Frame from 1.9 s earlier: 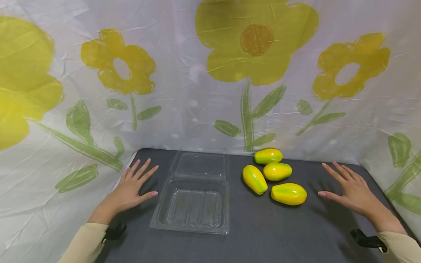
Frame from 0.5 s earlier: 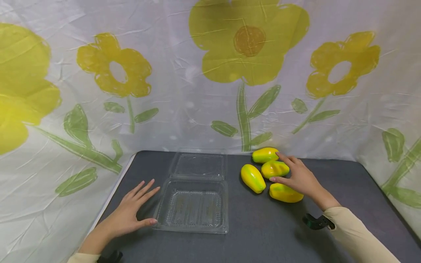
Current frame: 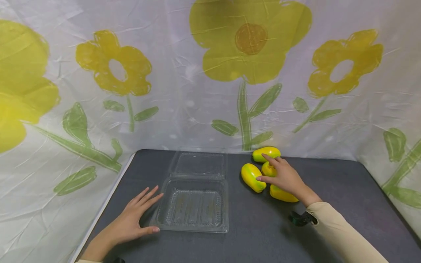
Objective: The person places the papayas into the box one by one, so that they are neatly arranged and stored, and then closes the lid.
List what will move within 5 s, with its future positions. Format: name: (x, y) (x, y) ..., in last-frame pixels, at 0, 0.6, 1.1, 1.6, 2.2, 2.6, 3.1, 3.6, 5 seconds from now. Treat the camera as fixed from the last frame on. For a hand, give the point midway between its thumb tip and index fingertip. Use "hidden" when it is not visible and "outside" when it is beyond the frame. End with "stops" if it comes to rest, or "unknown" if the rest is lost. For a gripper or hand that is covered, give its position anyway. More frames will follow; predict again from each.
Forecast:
yellow-green papaya: (253, 178) (253, 178) (253, 178) (253, 178) (251, 178) (249, 176) (246, 175) (241, 177) (226, 178)
right hand: (256, 166) (248, 169) (246, 170) (245, 173) (242, 171) (242, 170) (239, 168) (235, 170) (225, 175)

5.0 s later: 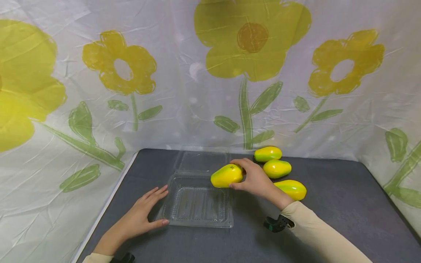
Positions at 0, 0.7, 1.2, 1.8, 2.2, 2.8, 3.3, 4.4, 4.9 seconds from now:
yellow-green papaya: (227, 176) (213, 182) (204, 186) (196, 188) (190, 188) (187, 189) stops
right hand: (226, 173) (214, 182) (205, 186) (197, 188) (192, 189) (189, 190) (187, 191) (187, 189) (190, 185)

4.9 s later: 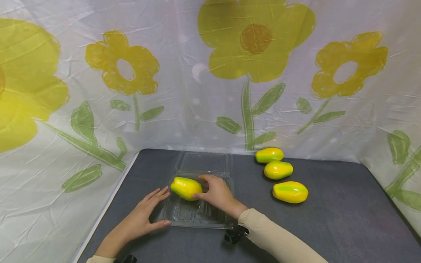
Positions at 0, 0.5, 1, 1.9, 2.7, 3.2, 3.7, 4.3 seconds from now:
yellow-green papaya: (291, 192) (291, 192) (291, 192) (291, 192) (290, 192) (290, 193) (288, 192) (277, 188)
right hand: (192, 186) (208, 182) (241, 177) (284, 183) (288, 189) (288, 190) (287, 190) (276, 185)

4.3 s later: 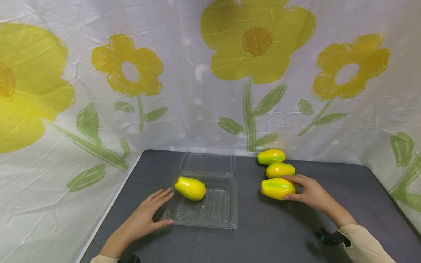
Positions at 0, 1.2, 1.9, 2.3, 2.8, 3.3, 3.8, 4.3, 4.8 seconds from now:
yellow-green papaya: (278, 188) (239, 177) (223, 179) (221, 183) (217, 186) (217, 188) stops
right hand: (277, 186) (239, 175) (225, 178) (221, 182) (218, 185) (217, 188) stops

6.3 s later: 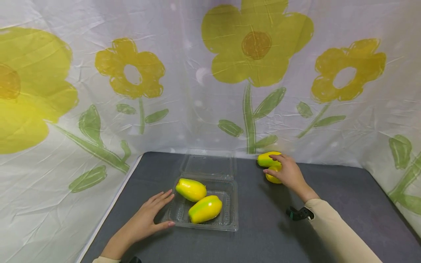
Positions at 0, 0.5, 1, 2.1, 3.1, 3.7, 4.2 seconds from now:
right hand: (263, 163) (269, 155) (272, 154) (271, 155) (271, 154) (274, 151) (270, 154)

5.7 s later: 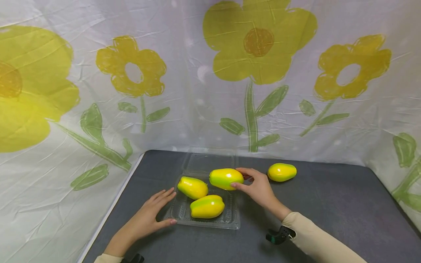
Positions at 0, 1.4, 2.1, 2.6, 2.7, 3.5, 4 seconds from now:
yellow-green papaya: (226, 179) (220, 186) (219, 187) stops
right hand: (230, 177) (223, 184) (220, 185) (218, 188) stops

